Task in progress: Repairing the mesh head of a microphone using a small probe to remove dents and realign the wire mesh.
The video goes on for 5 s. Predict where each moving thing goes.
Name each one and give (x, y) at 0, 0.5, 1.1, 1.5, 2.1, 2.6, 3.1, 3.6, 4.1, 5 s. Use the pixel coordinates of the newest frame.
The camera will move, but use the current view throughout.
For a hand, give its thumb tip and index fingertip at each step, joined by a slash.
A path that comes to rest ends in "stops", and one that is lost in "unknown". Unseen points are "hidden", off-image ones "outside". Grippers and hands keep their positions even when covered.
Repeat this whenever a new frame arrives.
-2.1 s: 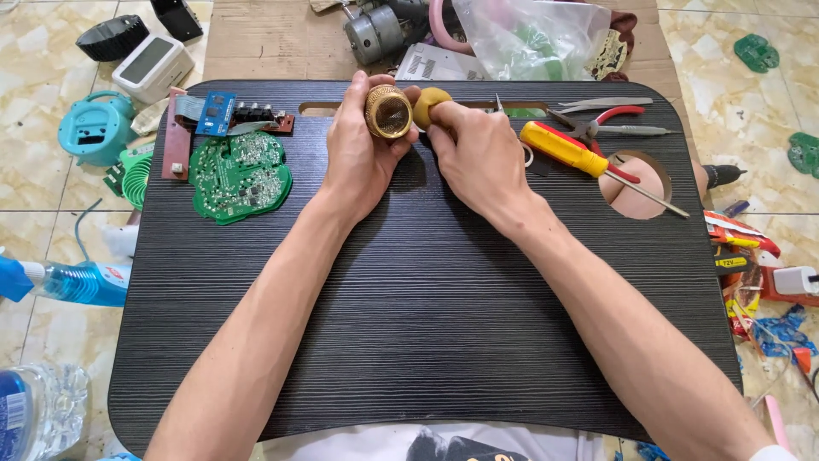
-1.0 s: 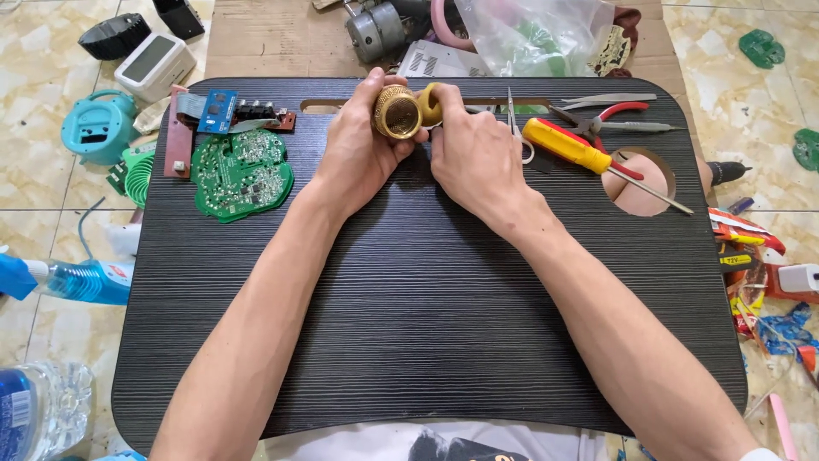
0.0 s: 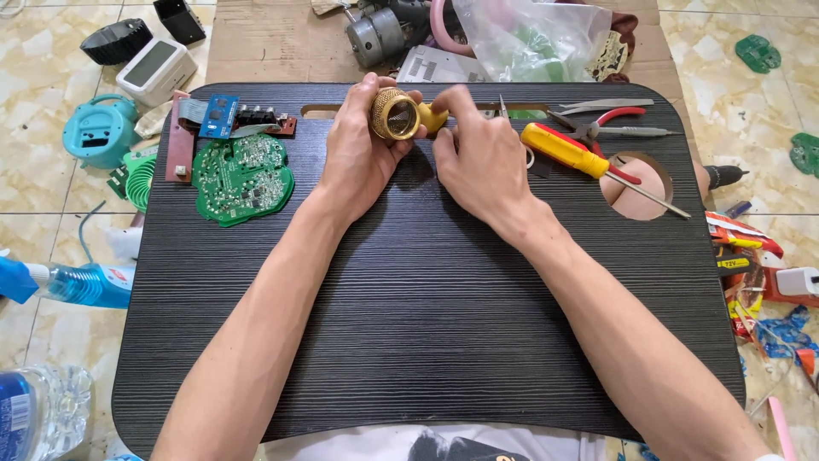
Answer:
gold mesh microphone head: (394, 115) (396, 114) (414, 142) (409, 140) (392, 124) (394, 123) (395, 121) (398, 118) (415, 121) (438, 140)
yellow foam insert: (431, 118) (432, 114) (451, 106) (446, 116) (422, 112) (420, 116) (428, 115) (391, 92) (343, 64) (343, 64)
left hand: (370, 80)/(392, 79) (370, 78)/(393, 79) (414, 111)/(430, 98) (408, 105)/(419, 97) (383, 92)/(385, 80) (385, 89)/(386, 80) (386, 86)/(388, 79) (381, 87)/(388, 76) (423, 121)/(417, 79) (443, 104)/(455, 108)
right hand: (451, 134)/(444, 104) (439, 135)/(434, 113) (460, 125)/(463, 110) (455, 136)/(454, 97) (445, 136)/(422, 131) (440, 143)/(440, 148) (434, 141)/(411, 101) (434, 132)/(431, 118) (471, 153)/(471, 121) (446, 161)/(445, 152)

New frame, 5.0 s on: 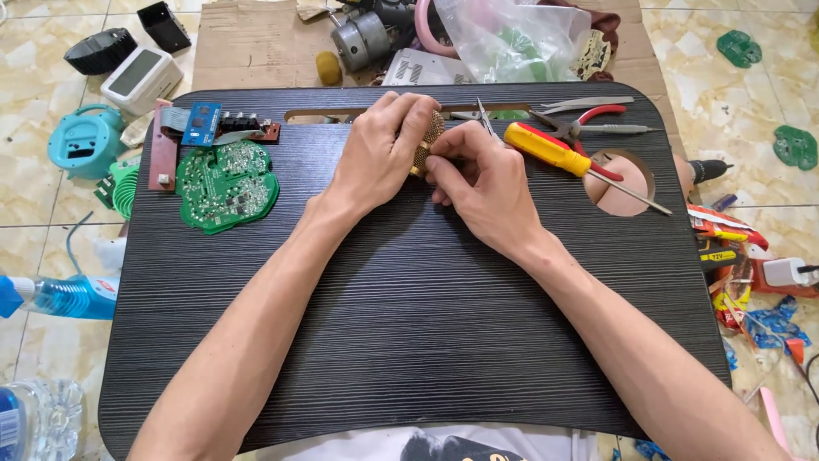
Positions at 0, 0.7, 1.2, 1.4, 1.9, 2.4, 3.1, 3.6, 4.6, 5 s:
left hand: (429, 106)/(441, 109) (415, 100)/(443, 105) (418, 149)/(450, 110) (433, 174)/(451, 116) (442, 168)/(446, 117) stops
right hand: (434, 161)/(433, 152) (446, 155)/(442, 142) (442, 155)/(439, 143) (456, 147)/(454, 135) (450, 147)/(448, 138) (441, 152)/(440, 141) (444, 159)/(431, 145) (450, 147)/(439, 135) (445, 149)/(436, 136) (442, 154)/(431, 140)

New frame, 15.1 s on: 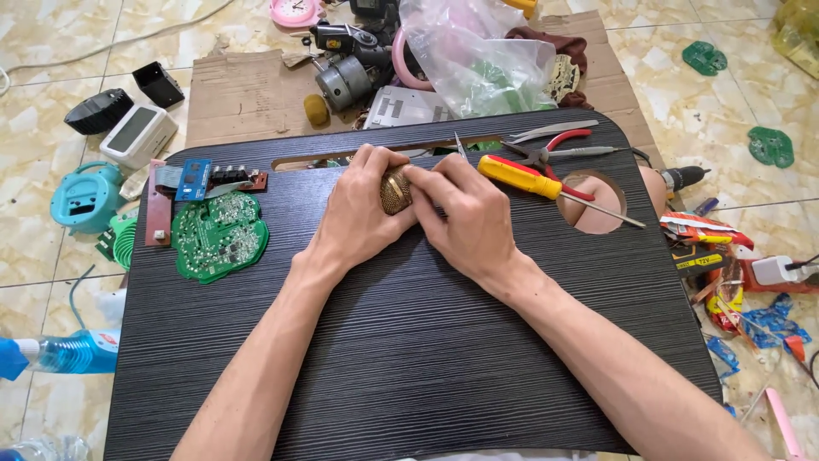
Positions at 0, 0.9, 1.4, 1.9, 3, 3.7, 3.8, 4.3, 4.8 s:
left hand: (417, 206)/(406, 164) (415, 205)/(405, 163) (415, 201)/(407, 163) (412, 201)/(406, 161) (417, 199)/(410, 155) (413, 186)/(407, 155) (414, 195)/(407, 153) (408, 191)/(404, 157) (416, 198)/(410, 147)
right hand: (415, 185)/(405, 172) (407, 190)/(398, 180) (412, 185)/(402, 174) (404, 189)/(391, 177) (415, 181)/(401, 168) (410, 190)/(395, 175) (405, 191)/(390, 175) (404, 193)/(392, 181) (411, 182)/(401, 168)

